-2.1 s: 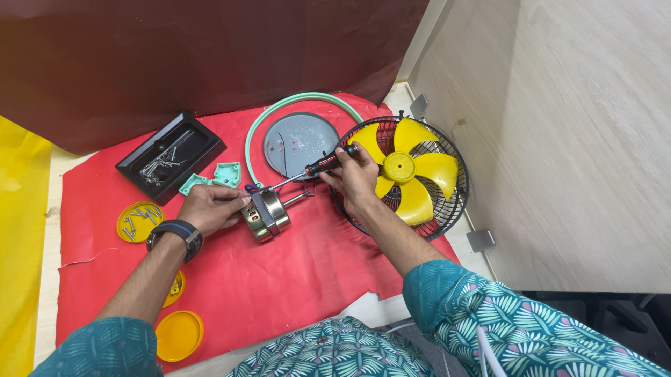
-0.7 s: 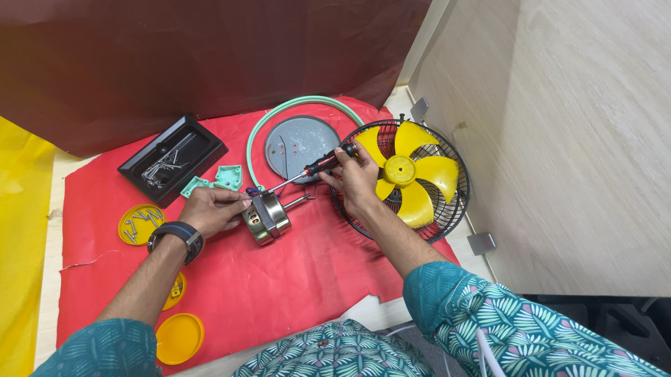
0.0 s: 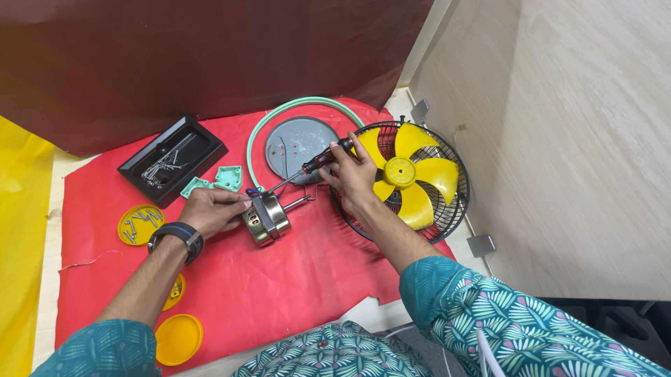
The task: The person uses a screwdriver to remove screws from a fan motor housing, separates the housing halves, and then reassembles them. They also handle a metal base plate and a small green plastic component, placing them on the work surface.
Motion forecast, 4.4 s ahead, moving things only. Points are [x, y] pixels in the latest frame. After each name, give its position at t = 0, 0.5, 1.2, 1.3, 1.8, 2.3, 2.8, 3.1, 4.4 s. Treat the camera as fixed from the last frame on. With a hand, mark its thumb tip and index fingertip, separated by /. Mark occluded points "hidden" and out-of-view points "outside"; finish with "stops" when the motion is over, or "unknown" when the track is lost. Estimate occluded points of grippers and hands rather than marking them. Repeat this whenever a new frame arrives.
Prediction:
black-handled screwdriver: [311, 165] [311, 166] [308, 166] [307, 167] [309, 169] [346, 219] [330, 229] [328, 227] [336, 245]
left hand: [247, 203]/[249, 202] [249, 202]/[250, 200] [245, 204]/[246, 201] [245, 205]/[247, 201] [245, 205]/[248, 202] [248, 203]/[245, 204] [278, 210]/[265, 211] [264, 215]/[255, 208] [264, 234]/[264, 223]
right hand: [334, 149]/[348, 135] [336, 146]/[347, 130] [335, 149]/[344, 129] [334, 149]/[343, 131] [335, 142]/[343, 133] [313, 178]/[312, 183] [289, 212]/[283, 209] [290, 198]/[286, 199] [288, 227]/[297, 226]

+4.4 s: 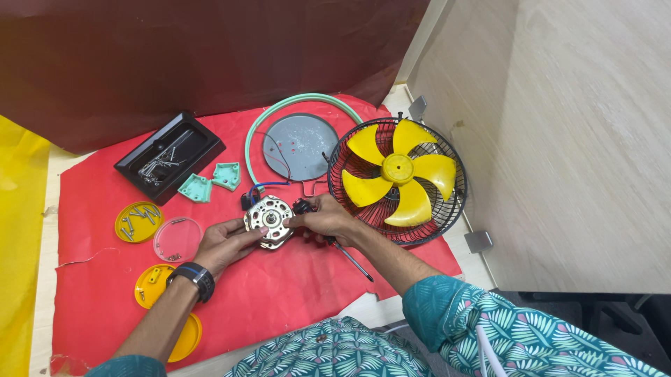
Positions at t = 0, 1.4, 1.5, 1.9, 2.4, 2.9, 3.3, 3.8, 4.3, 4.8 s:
black-handled screwdriver: [333, 242] [330, 227] [325, 227] [318, 227] [324, 228] [331, 229] [330, 229] [330, 229] [330, 235] [328, 229]
left hand: [262, 231]/[261, 221] [190, 203]/[189, 209] [219, 203]/[218, 205] [263, 205]/[265, 207] [151, 220]/[141, 223] [125, 232]/[118, 223] [122, 230]/[120, 220] [128, 224]/[122, 223] [222, 210]/[224, 211] [219, 225]/[213, 226]
right hand: [285, 224]/[294, 223] [289, 201]/[289, 203] [280, 202]/[282, 203] [271, 196]/[273, 200] [283, 197]/[286, 199] [292, 197]/[294, 201] [292, 198]/[295, 202] [292, 197]/[295, 202] [295, 201]/[298, 206] [298, 193]/[297, 196]

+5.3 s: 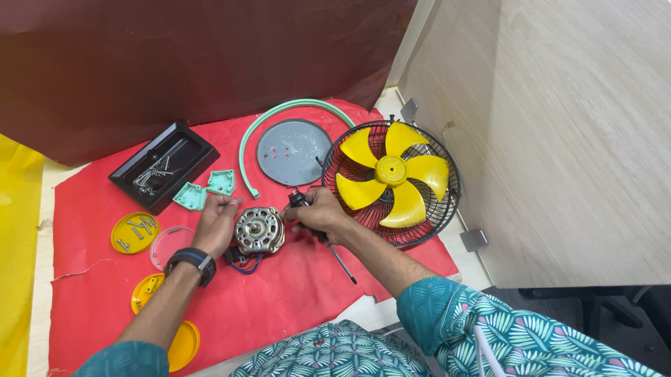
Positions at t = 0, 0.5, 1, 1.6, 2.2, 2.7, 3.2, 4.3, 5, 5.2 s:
black-handled screwdriver: [325, 240] [322, 236] [318, 234] [314, 247] [325, 244] [317, 249] [320, 235] [314, 228] [321, 226] [305, 204]
metal fan motor: [259, 230] [261, 230] [261, 230] [262, 229] [260, 240] [265, 231] [269, 227] [259, 204] [265, 235] [269, 235]
left hand: [234, 201]/[234, 201] [247, 206]/[245, 206] [247, 206]/[245, 207] [244, 208]/[244, 210] [228, 223]/[231, 220] [220, 217]/[225, 214] [219, 216]/[223, 213] [216, 213]/[216, 212] [236, 237]/[235, 236] [247, 234]/[243, 235]
right hand: [285, 214]/[288, 214] [277, 211]/[288, 216] [280, 206]/[284, 211] [282, 211]/[285, 220] [261, 228]/[278, 228] [271, 198]/[278, 226] [275, 209]/[293, 208] [283, 199]/[301, 190] [289, 214]/[285, 206] [292, 206]/[285, 201]

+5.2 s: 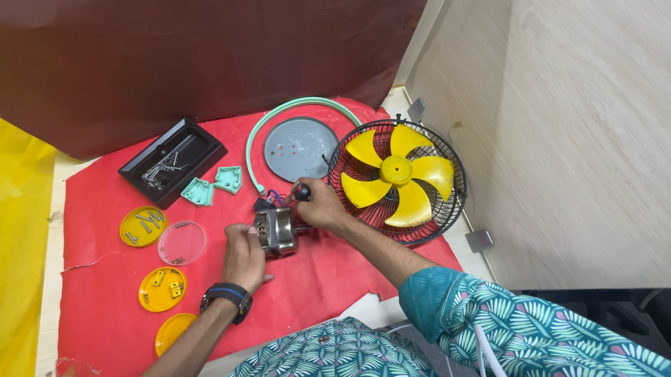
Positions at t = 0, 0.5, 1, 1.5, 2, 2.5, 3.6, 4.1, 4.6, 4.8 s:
black-handled screwdriver: [310, 201] [300, 210] [310, 216] [309, 217] [309, 216] [334, 241] stops
left hand: [253, 230]/[249, 231] [262, 230]/[258, 231] [273, 252]/[271, 252] [270, 248]/[269, 247] stops
right hand: [298, 203]/[291, 198] [289, 222]/[299, 217] [298, 238]/[305, 231] [292, 241]/[299, 233] [288, 241]/[299, 232] stops

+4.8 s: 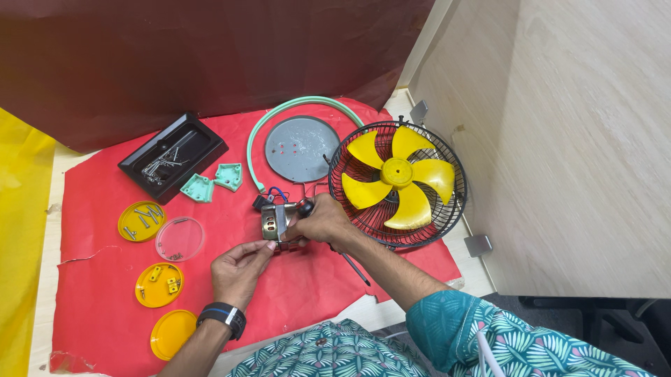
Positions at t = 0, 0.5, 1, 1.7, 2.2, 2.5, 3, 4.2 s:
black-handled screwdriver: [334, 243] [335, 243] [334, 243] [342, 244] [348, 246] [346, 245] [348, 252] [348, 212]
right hand: [286, 238]/[297, 233] [287, 238]/[298, 231] [288, 238]/[299, 231] [294, 228]/[302, 229] [307, 235]/[306, 230] [306, 236]/[303, 230] [304, 228]/[309, 234] [383, 181]/[377, 185]

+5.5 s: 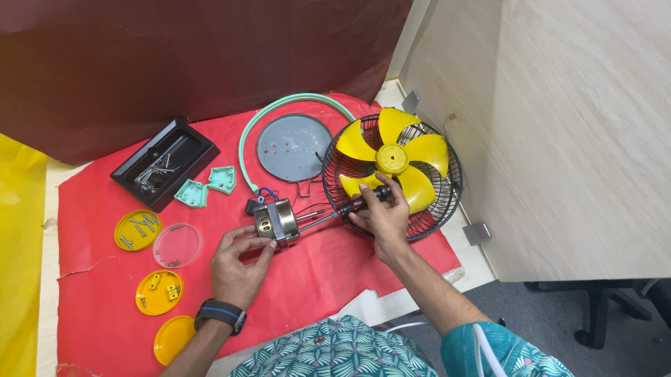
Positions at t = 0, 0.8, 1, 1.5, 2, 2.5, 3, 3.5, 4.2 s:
left hand: [271, 247]/[266, 241] [269, 247]/[266, 237] [270, 247]/[260, 234] [271, 246]/[243, 226] [271, 246]/[244, 225] [270, 247]/[262, 222] stops
right hand: [367, 189]/[376, 176] [377, 189]/[381, 176] [379, 193]/[381, 177] [380, 191]/[381, 177] [380, 191]/[381, 181] [380, 187]/[378, 177] [380, 189]/[382, 179] [378, 195]/[384, 183] [376, 205]/[385, 184]

